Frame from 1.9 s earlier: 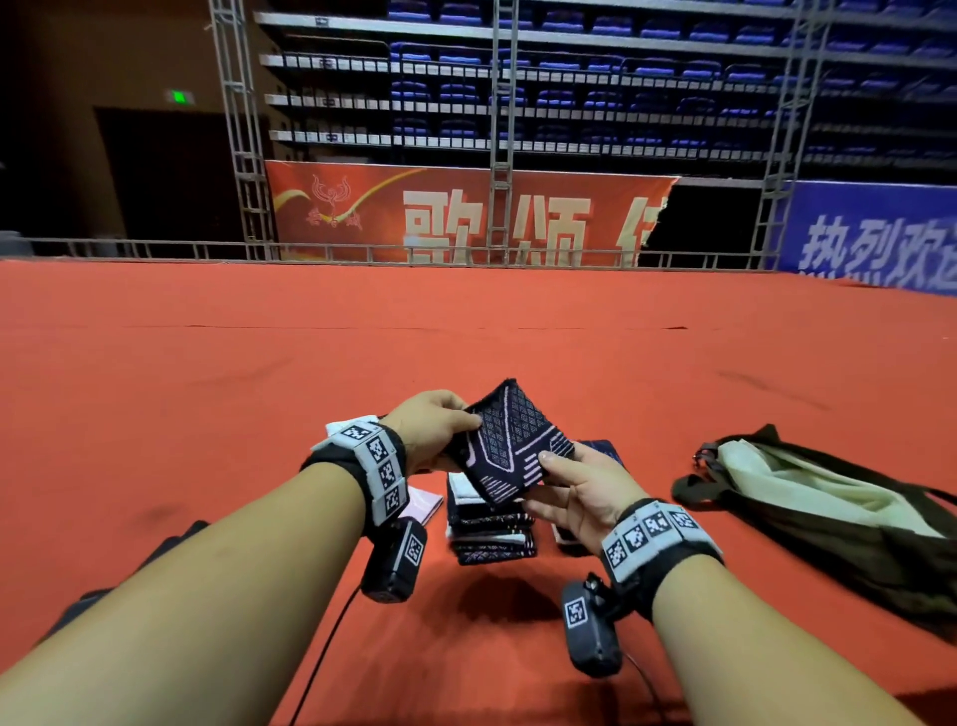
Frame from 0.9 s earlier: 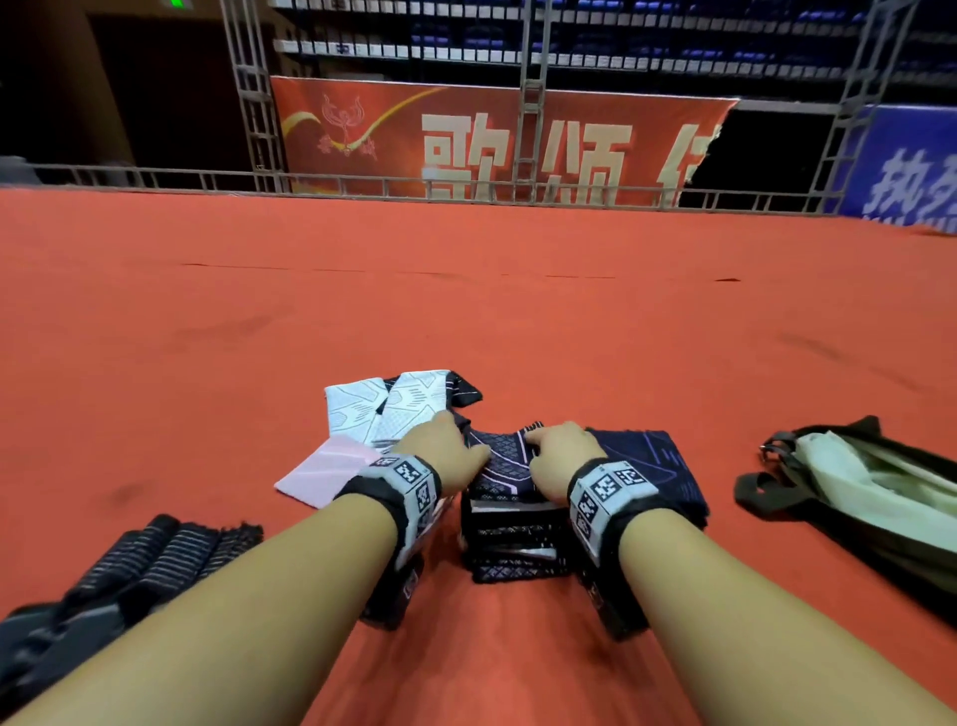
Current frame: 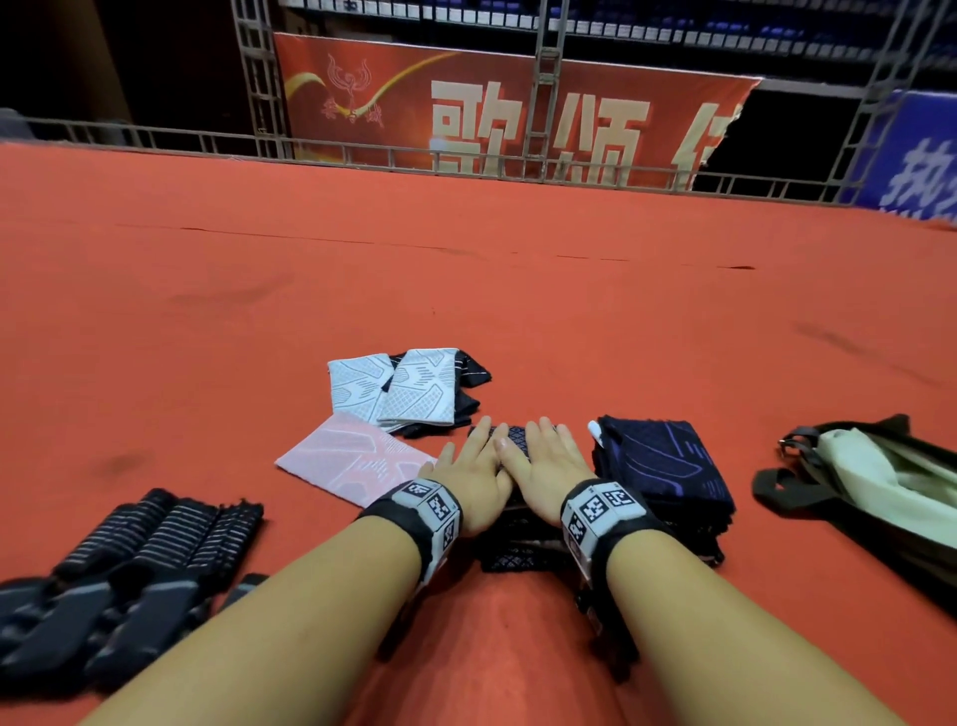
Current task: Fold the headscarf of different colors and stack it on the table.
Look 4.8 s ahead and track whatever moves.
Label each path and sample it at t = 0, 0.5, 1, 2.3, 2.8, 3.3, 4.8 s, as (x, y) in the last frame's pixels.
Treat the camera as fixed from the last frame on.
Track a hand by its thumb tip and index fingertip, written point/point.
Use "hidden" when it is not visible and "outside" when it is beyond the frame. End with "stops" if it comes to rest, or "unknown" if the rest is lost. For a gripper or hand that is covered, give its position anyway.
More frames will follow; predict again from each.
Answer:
pink headscarf: (356, 461) (348, 476) (347, 475) outside outside (416, 720) (446, 695)
left hand: (511, 466)/(502, 427) (402, 485)/(403, 474) (391, 527)/(398, 505) (380, 505)/(398, 473) outside/(388, 725) (397, 612)/(377, 615) (472, 667)/(442, 560)
right hand: (501, 443)/(531, 423) (479, 399)/(499, 436) (435, 405)/(454, 453) (460, 565)/(439, 531) outside (478, 641)/(494, 634) (499, 687)/(477, 564)

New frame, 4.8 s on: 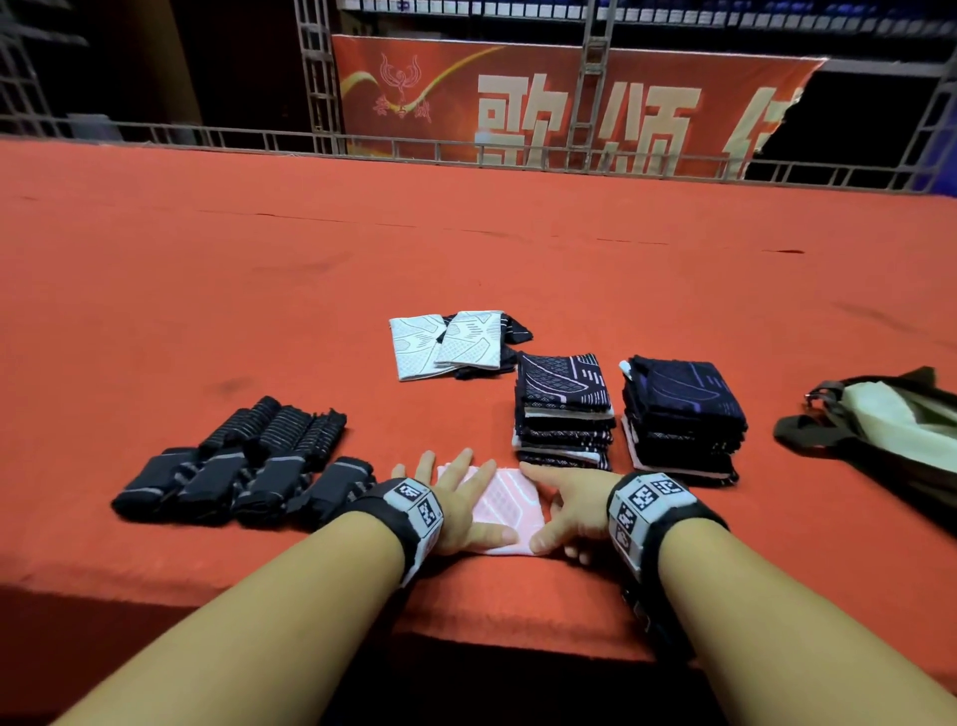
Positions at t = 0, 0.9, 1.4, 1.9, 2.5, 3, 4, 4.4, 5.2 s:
pink headscarf: (501, 509) (553, 459) (640, 334) (695, 346) (693, 382) (692, 395) (689, 383) stops
white patterned headscarf: (417, 346) (417, 346) (417, 346) (417, 346) (417, 346) (417, 346) (417, 346) (417, 346) (419, 325)
left hand: (515, 537)/(490, 465) (528, 424)/(542, 409) (610, 339)/(598, 309) (660, 359)/(639, 336) (686, 375)/(675, 355) (690, 395)/(675, 366) (417, 343)/(407, 350) (424, 393)/(408, 398) (386, 308)/(400, 306)
right hand: (537, 551)/(520, 468) (565, 466)/(569, 460) (647, 366)/(639, 366) (732, 362)/(728, 339) (707, 368)/(696, 344) (700, 391)/(697, 369) (448, 354)/(456, 337) (427, 397)/(429, 383) (437, 367)/(445, 348)

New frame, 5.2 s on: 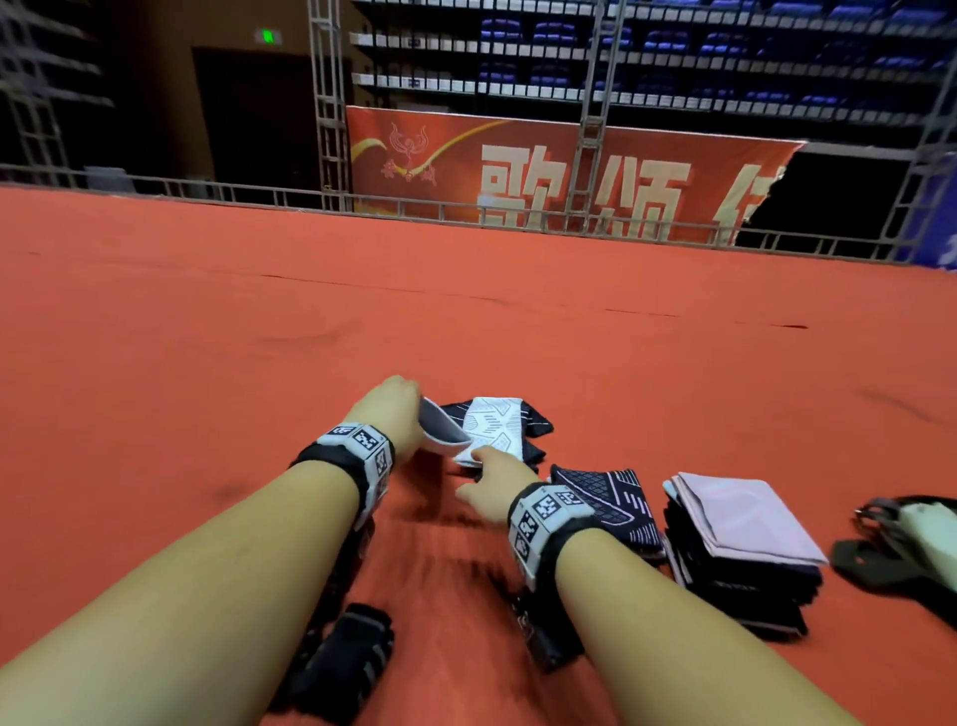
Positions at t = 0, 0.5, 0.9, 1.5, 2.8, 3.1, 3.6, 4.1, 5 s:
white patterned headscarf: (440, 428) (451, 494) (486, 519) (494, 684) (502, 609) (517, 606) (519, 612) stops
left hand: (409, 421)/(423, 415) (421, 421)/(426, 390) (461, 502)/(454, 490) (416, 690)/(459, 680) (435, 652)/(437, 677) (486, 634)/(493, 603) (493, 635)/(483, 590) (510, 637)/(484, 574) (523, 647)/(479, 576)
right hand: (463, 487)/(469, 460) (478, 493)/(483, 475) (532, 495)/(526, 490) (567, 715)/(530, 694) (531, 663)/(547, 680) (525, 641)/(550, 627) (538, 674)/(561, 646) (525, 683)/(531, 588) (527, 687)/(530, 573)

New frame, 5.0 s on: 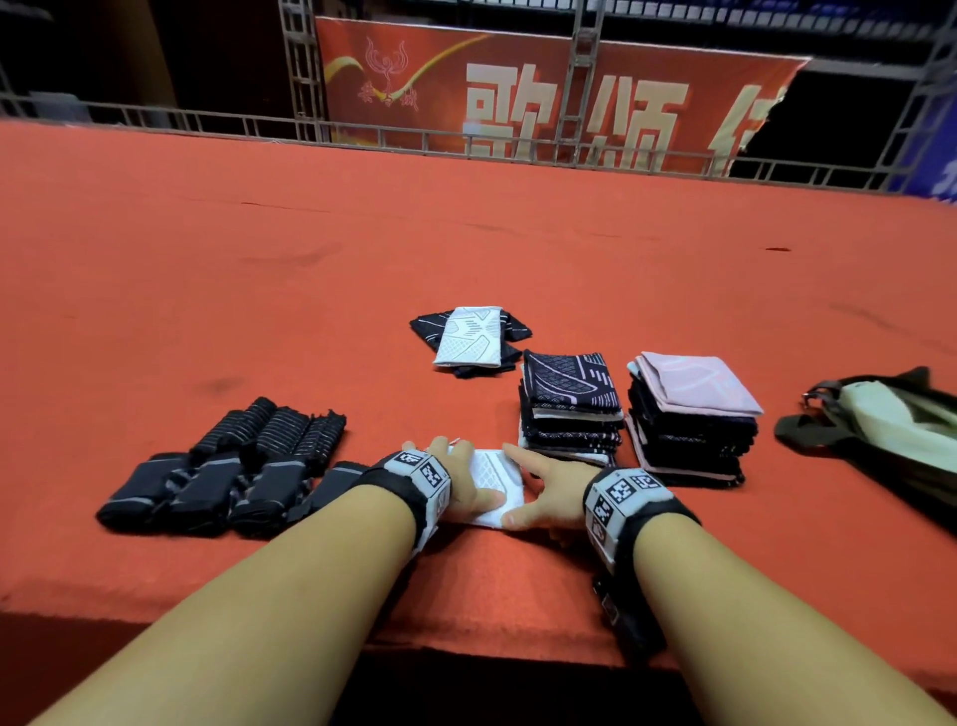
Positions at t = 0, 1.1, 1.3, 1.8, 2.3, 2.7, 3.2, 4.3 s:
white patterned headscarf: (492, 484) (593, 312) (578, 342) (576, 363) (553, 363) (552, 385) (552, 382) (572, 374)
white patterned headscarf: (470, 337) (470, 337) (470, 337) (470, 337) (470, 337) (470, 337) (470, 337) (476, 315)
left hand: (498, 495)/(460, 447) (554, 323)/(544, 317) (552, 352)/(532, 347) (555, 346)/(546, 328) (569, 398)/(554, 359) (565, 384)/(552, 357) (569, 382)/(557, 355) (458, 334)/(466, 327)
right hand: (500, 519)/(505, 439) (615, 331)/(630, 310) (608, 359)/(598, 322) (609, 359)/(590, 358) (549, 361)/(560, 357) (552, 357)/(554, 357) (558, 365)/(560, 353) (556, 321)/(556, 323)

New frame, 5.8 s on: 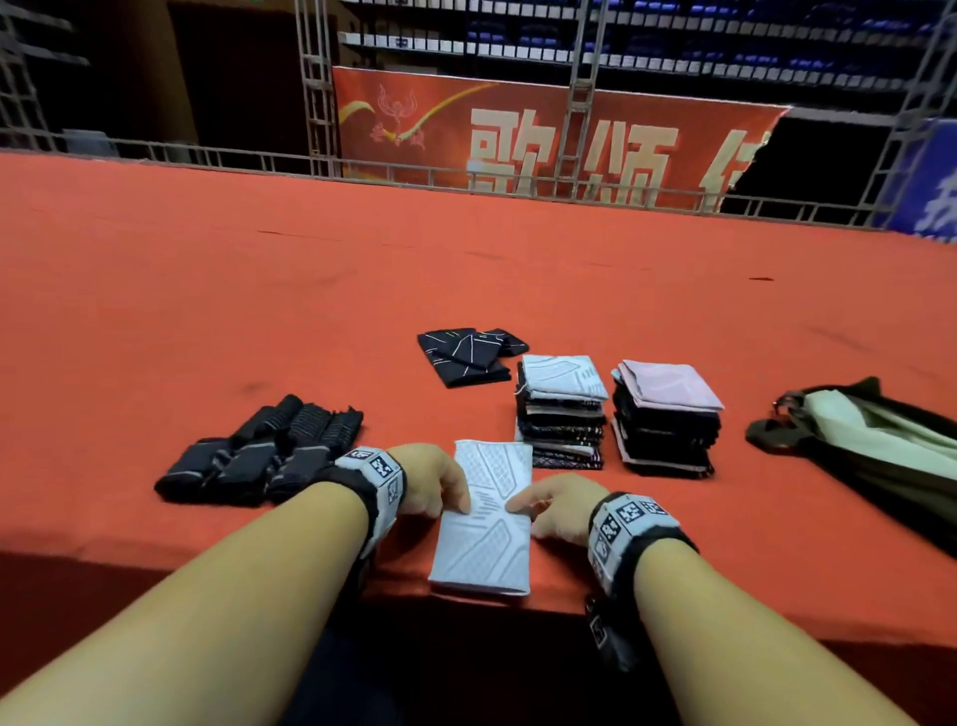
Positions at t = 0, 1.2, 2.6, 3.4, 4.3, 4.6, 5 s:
white patterned headscarf: (486, 515) (492, 478) (503, 482) (512, 469) (691, 342) (671, 371) (664, 391)
left hand: (426, 506)/(461, 508) (473, 482)/(443, 496) (503, 493)/(489, 453) (507, 454)/(514, 435) (664, 351)/(644, 354) (639, 354)/(619, 345) (661, 387)/(640, 362)
right hand: (540, 534)/(511, 511) (513, 506)/(526, 517) (517, 519)/(513, 457) (540, 505)/(532, 495) (716, 340)/(715, 319) (697, 359)/(680, 357) (669, 375)/(664, 359)

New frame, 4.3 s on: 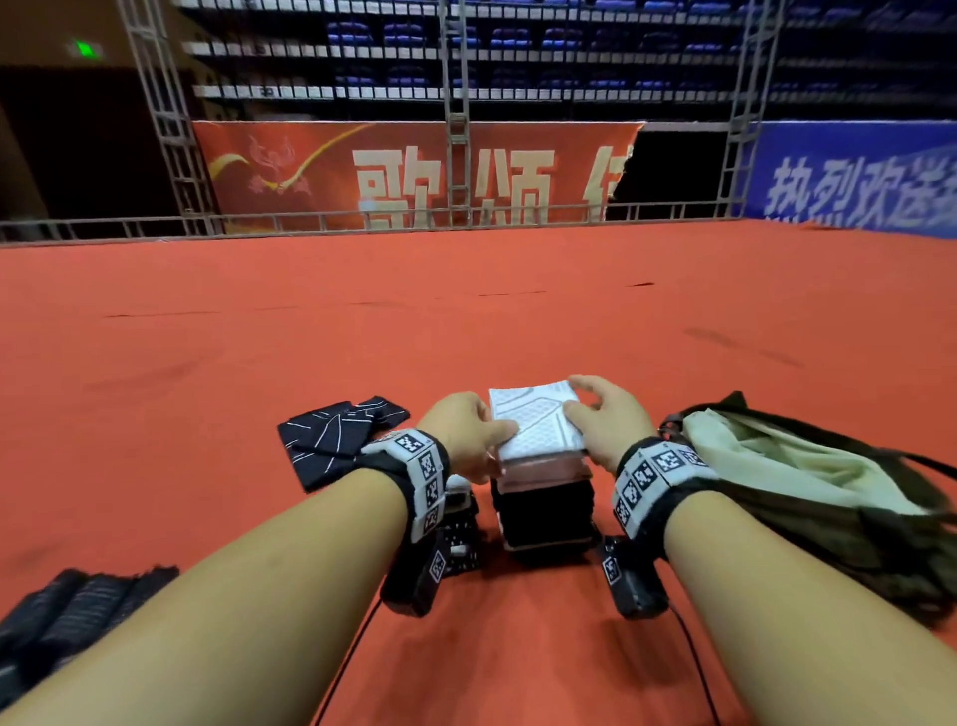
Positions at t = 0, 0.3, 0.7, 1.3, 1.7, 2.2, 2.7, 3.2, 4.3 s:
white patterned headscarf: (535, 419) (531, 445) (533, 464) (531, 467) (529, 457) stops
black headscarf with white lines: (332, 430) (332, 430) (332, 430) (332, 430) (332, 430) (332, 430) (332, 430) (333, 432) (295, 533)
left hand: (515, 428)/(495, 436) (498, 427)/(479, 418) (531, 457)/(511, 426) (534, 463)/(512, 432) (510, 409)/(498, 382) (272, 469)/(272, 463) (274, 509)/(285, 515) (295, 488)/(315, 479) (189, 462)/(187, 439)
right hand: (570, 402)/(568, 376) (561, 420)/(547, 417) (539, 439)/(536, 417) (544, 447)/(540, 424) (545, 437)/(546, 414) (321, 443)/(327, 446) (302, 536)/(311, 525) (291, 532)/(319, 500) (280, 532)/(295, 508)

